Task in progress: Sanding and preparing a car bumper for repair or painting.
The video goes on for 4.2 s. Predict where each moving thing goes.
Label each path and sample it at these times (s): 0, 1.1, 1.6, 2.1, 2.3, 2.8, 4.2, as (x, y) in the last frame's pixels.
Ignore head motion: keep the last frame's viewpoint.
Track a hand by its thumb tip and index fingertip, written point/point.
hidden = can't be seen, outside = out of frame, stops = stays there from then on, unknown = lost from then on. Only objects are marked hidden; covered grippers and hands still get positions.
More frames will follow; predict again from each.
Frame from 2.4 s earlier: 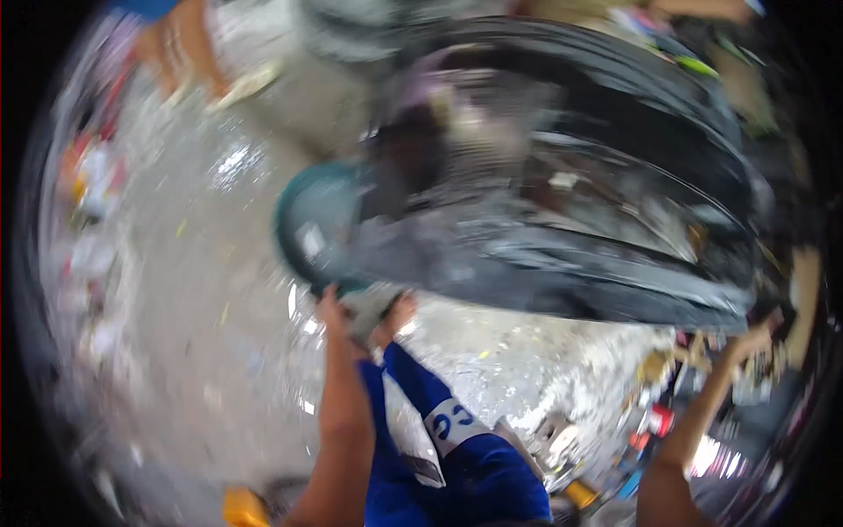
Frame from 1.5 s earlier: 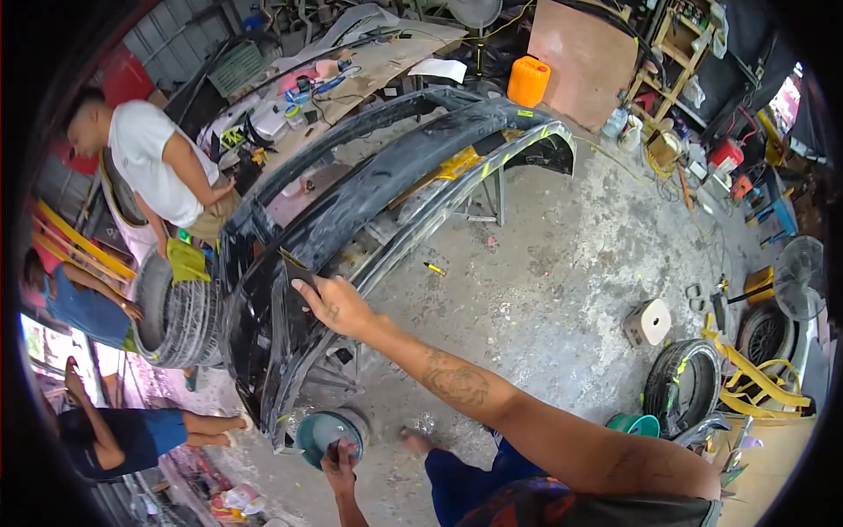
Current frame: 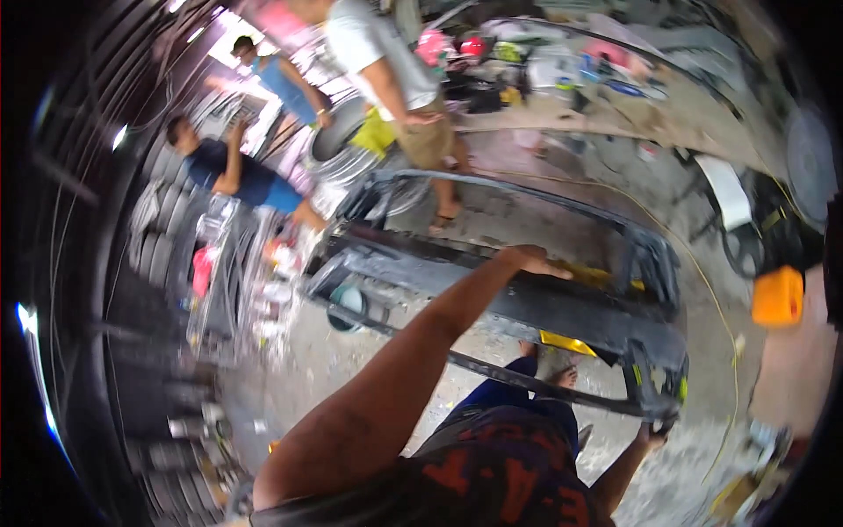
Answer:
black car bumper: (507, 296) (500, 304) (509, 304) (524, 306) (534, 309) (533, 305) (499, 284)
wide sanding block with black sandpaper: (655, 430) (687, 427) (679, 415) (670, 418) (661, 432) (659, 433) (674, 427)
left hand: (566, 279)/(540, 259) (569, 271)/(535, 269) (553, 272)/(518, 271) (536, 260)/(507, 261) (524, 256)/(502, 256) (525, 247)/(503, 250) (536, 247)/(510, 250)
right hand: (670, 421)/(670, 410) (682, 407)/(676, 395) (680, 401)/(670, 385) (673, 404)/(658, 401) (667, 418)/(648, 414) (664, 418)/(646, 416) (678, 412)/(668, 407)

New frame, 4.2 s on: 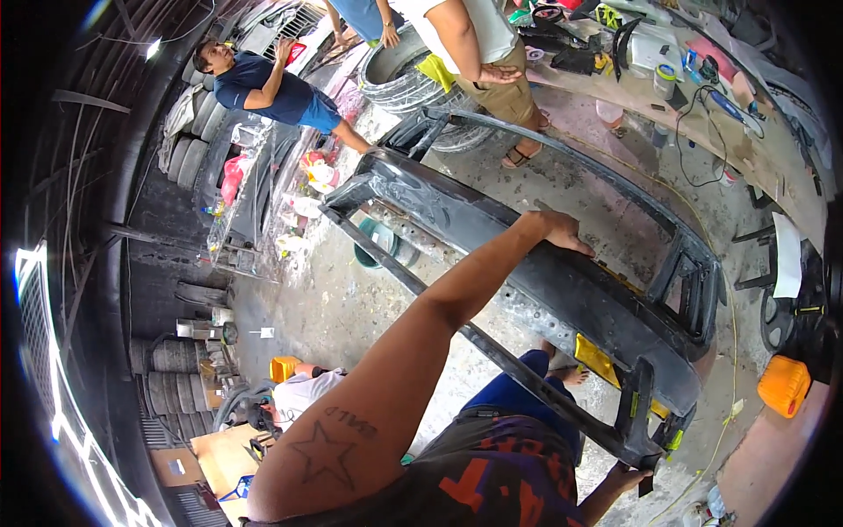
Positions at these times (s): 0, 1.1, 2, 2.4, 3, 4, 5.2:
black car bumper: (533, 263) (674, 413) stops
teal water basin: (381, 245) (381, 245) (381, 245) (381, 245) (381, 245) (412, 297) (486, 382)
wide sanding block with black sandpaper: (645, 482) (675, 504) (448, 352) (407, 314) (511, 351) (547, 400) (600, 481)
thin dark sanding stick: hidden (554, 209) (335, 318) (381, 325) (400, 272) (435, 330) (523, 408)
left hand: (593, 255)/(562, 245) (576, 235)/(552, 200) (334, 299)/(345, 308) (380, 308)/(387, 315) (386, 259)/(397, 264) (425, 320)/(430, 321) (510, 399)/(515, 400)
right hand: (655, 471)/(649, 459) (680, 507)/(682, 489) (435, 345)/(448, 335) (400, 314)/(409, 314) (504, 347)/(514, 361) (539, 398)/(555, 397) (595, 483)/(594, 478)

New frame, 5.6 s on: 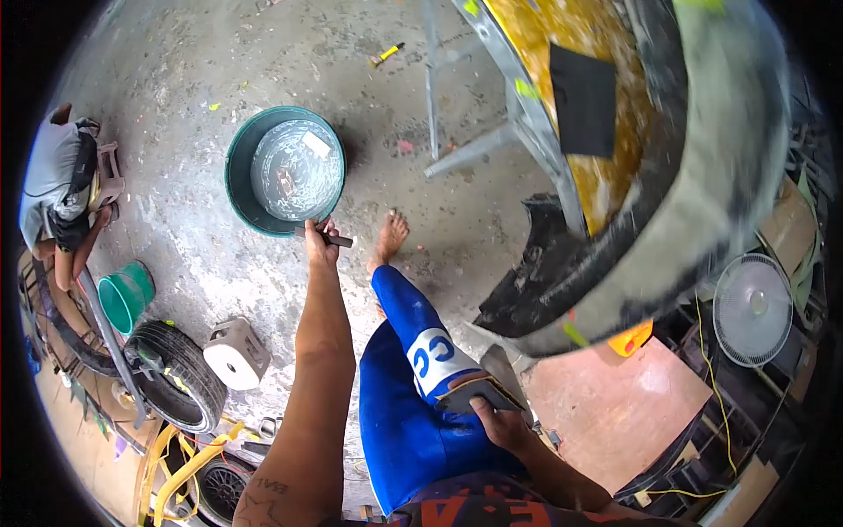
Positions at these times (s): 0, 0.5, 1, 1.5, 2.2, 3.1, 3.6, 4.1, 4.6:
teal water basin: (286, 171) (334, 225) (363, 279) (428, 301) (455, 320) (455, 320) (455, 320) (455, 320) hidden
wide sanding block with black sandpaper: (479, 394) (520, 442) (579, 415) (612, 394) (595, 390) (485, 479) (356, 488) hidden hidden
thin dark sanding stick: (329, 238) (376, 293) (419, 323) (490, 319) (469, 410) (470, 498) (352, 497) hidden hidden
left hand: (309, 216)/(318, 215) (354, 272)/(363, 272) (398, 311)/(407, 308) (468, 315)/(475, 311) (473, 400)/(469, 389) (489, 493)/(482, 489) (362, 495)/(361, 496) (365, 476)/(362, 478) (273, 431)/(269, 430)
right hand: (471, 398)/(462, 386) (514, 444)/(510, 436) (576, 416)/(571, 412) (609, 396)/(602, 392) (598, 399)/(585, 391) (508, 483)/(487, 454) (553, 361)/(563, 348) (394, 328)/(400, 313) (296, 190)/(317, 185)

